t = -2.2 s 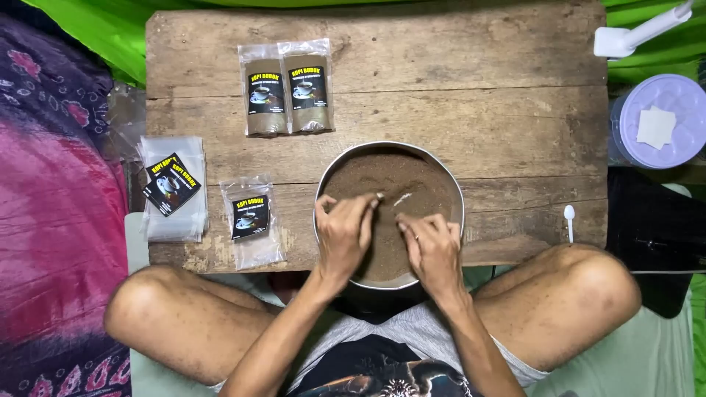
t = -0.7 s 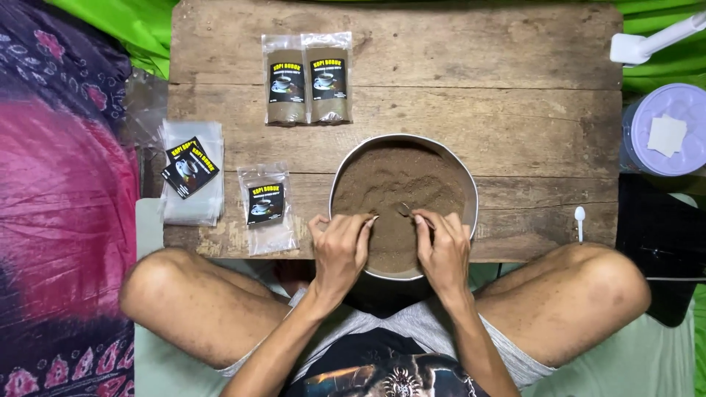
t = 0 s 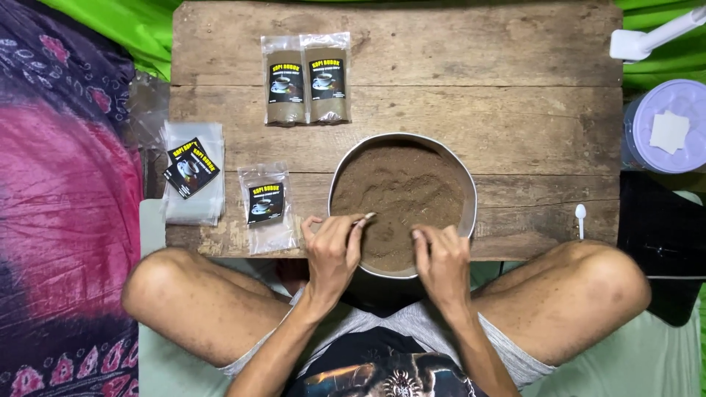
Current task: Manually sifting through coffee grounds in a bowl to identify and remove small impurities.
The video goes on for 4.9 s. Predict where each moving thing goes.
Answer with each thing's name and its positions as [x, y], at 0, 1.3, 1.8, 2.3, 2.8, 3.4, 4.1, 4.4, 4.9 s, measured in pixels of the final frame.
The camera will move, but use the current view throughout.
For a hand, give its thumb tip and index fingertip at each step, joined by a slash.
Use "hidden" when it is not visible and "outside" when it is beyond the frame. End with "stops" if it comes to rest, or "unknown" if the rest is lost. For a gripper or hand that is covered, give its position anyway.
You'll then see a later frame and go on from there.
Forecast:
small metal spoon: [363, 218] [360, 219] [359, 227] [360, 229] [376, 238] [379, 237] [369, 236] [357, 226] [350, 214]
small metal spoon: [415, 230] [398, 225] [396, 224] [400, 236] [418, 225] [424, 228] [408, 219] [396, 218] [379, 231]
left hand: [361, 223]/[364, 220] [356, 227]/[359, 223] [357, 228]/[360, 227] [355, 234]/[358, 231] [377, 240]/[379, 239] [380, 240]/[381, 239] [368, 240]/[372, 239] [354, 231]/[358, 226] [347, 220]/[351, 215]
right hand: [419, 235]/[416, 233] [403, 230]/[400, 228] [401, 228]/[395, 224] [405, 244]/[403, 243] [422, 233]/[419, 228] [435, 234]/[432, 230] [414, 224]/[410, 220] [402, 225]/[398, 219] [382, 236]/[377, 233]

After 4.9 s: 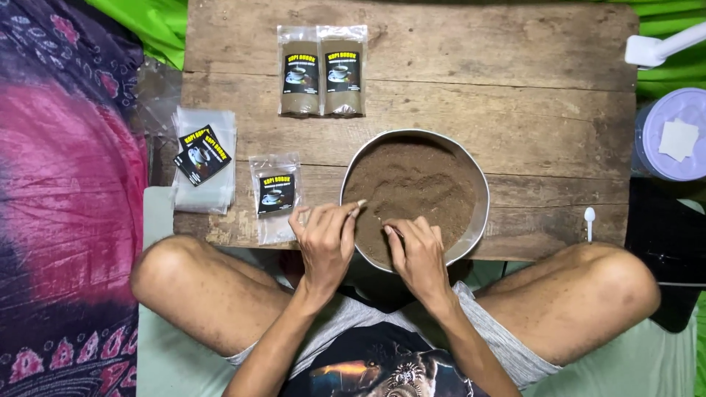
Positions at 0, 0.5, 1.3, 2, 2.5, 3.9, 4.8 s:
small metal spoon: [357, 206] [362, 210] [357, 219] [370, 223] [379, 221] [361, 228] [366, 241]
small metal spoon: [385, 225] [390, 202] [393, 231] [414, 223] [407, 243] [392, 236] [384, 241]
left hand: [354, 212]/[358, 207] [361, 211]/[364, 209] [355, 220]/[357, 219] [369, 230]/[370, 228] [377, 225]/[380, 221] [356, 217]/[357, 221] [361, 230]/[361, 233]
right hand: [388, 230]/[382, 226] [398, 209]/[392, 204] [398, 236]/[394, 231] [421, 231]/[418, 227] [410, 249]/[407, 246] [401, 243]/[397, 241] [393, 246]/[392, 243]

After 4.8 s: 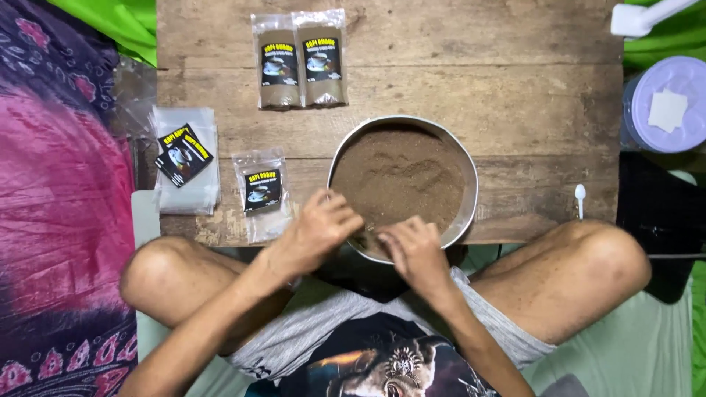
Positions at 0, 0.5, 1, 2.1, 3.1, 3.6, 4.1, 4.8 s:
small metal spoon: [357, 234] [363, 235] [378, 225] hidden [380, 229] [372, 220] [369, 221] [359, 204]
small metal spoon: [376, 234] [403, 225] [399, 255] [434, 228] [436, 224] [398, 234] [407, 212] [390, 213]
left hand: [352, 223]/[352, 226] [360, 230]/[360, 233] [369, 230]/[374, 225] [394, 228]/[385, 229] [378, 231]/[380, 228] [371, 224]/[374, 219] [355, 229]/[363, 224] [344, 201]/[349, 202]
right hand: [386, 238]/[384, 235] [417, 234]/[415, 234] [411, 261]/[408, 261] [434, 227]/[427, 228] [433, 223]/[434, 220] [401, 238]/[401, 234] [407, 213]/[410, 212] [385, 214]/[388, 214]

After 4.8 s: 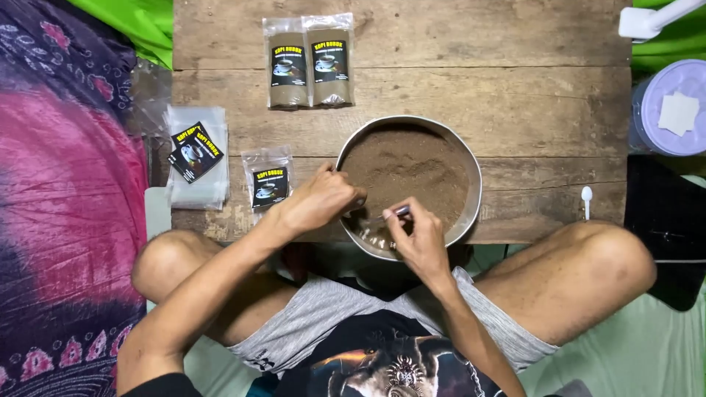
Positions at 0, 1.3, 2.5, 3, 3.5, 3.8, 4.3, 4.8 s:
small metal spoon: [360, 206] [357, 216] [376, 234] [393, 240] [405, 237] [412, 236] [424, 238] hidden
small metal spoon: [389, 214] [395, 207] [406, 227] [431, 221] [431, 226] [432, 225] [451, 206] [447, 208]
left hand: [345, 202]/[350, 204] [341, 215]/[350, 215] [372, 237]/[371, 234] [387, 237]/[384, 239] [404, 243]/[400, 242] [411, 238]/[406, 239] [420, 236]/[416, 238] [439, 236]/[434, 236]
right hand: [384, 215]/[388, 215] [396, 209]/[400, 206] [411, 225]/[415, 222] [430, 222]/[433, 214] [434, 222]/[438, 213] [438, 226]/[439, 219] [453, 209]/[451, 201] [457, 212]/[455, 208]

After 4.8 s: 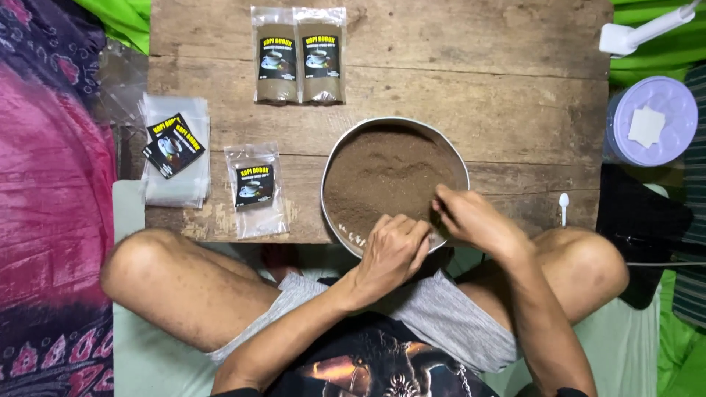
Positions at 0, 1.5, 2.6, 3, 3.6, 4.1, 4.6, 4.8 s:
small metal spoon: hidden [361, 214] [350, 206] [334, 200] [347, 189] [363, 202] [367, 190] [366, 193]
small metal spoon: [436, 210] [422, 216] [417, 192] [435, 199] [401, 207] [427, 188] [410, 201] [419, 187]
left hand: [428, 237]/[423, 237] [354, 216]/[353, 216] [348, 213]/[352, 199] [335, 202]/[335, 195] [346, 189]/[350, 181] [363, 203]/[364, 202] [366, 191]/[367, 186] [365, 194]/[366, 190]
right hand: [445, 214]/[443, 209] [424, 219]/[427, 216] [427, 197]/[419, 191] [440, 203]/[435, 197] [403, 211]/[399, 205] [436, 188]/[430, 182] [413, 203]/[410, 200] [426, 183]/[420, 181]

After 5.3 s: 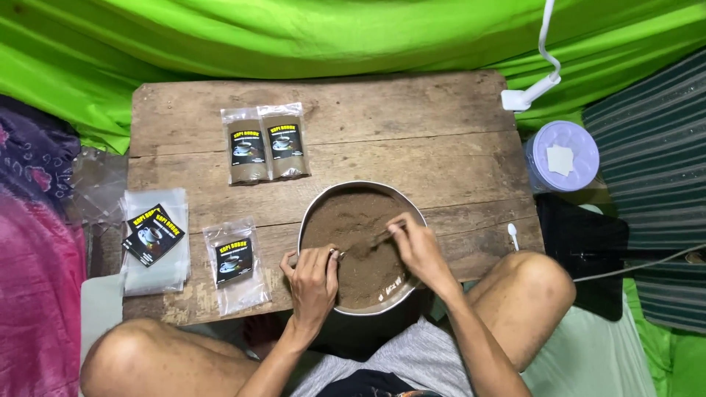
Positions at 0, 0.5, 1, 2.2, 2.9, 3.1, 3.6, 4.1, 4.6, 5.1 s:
small metal spoon: [336, 254] [336, 253] [330, 252] [334, 254] [325, 252] [322, 251] [330, 260] [329, 260] [339, 263] [330, 262]
small metal spoon: [387, 234] [369, 249] [379, 238] [368, 245] [392, 234] [372, 253] [387, 231] [360, 258] [369, 255] [374, 244]
left hand: [336, 252]/[337, 247] [334, 256]/[334, 245] [332, 252]/[334, 249] [334, 253]/[336, 252] [322, 252]/[325, 245] [322, 251]/[322, 246] [331, 260]/[331, 259] [331, 262]/[330, 258] [341, 267]/[338, 259] [331, 264]/[332, 255]
right hand: [393, 231]/[389, 226] [371, 251]/[373, 251] [382, 238]/[379, 237] [368, 243]/[364, 241] [394, 231]/[390, 229] [373, 251]/[369, 250] [391, 230]/[385, 227] [359, 257]/[356, 253] [370, 253]/[367, 252] [375, 244]/[373, 239]

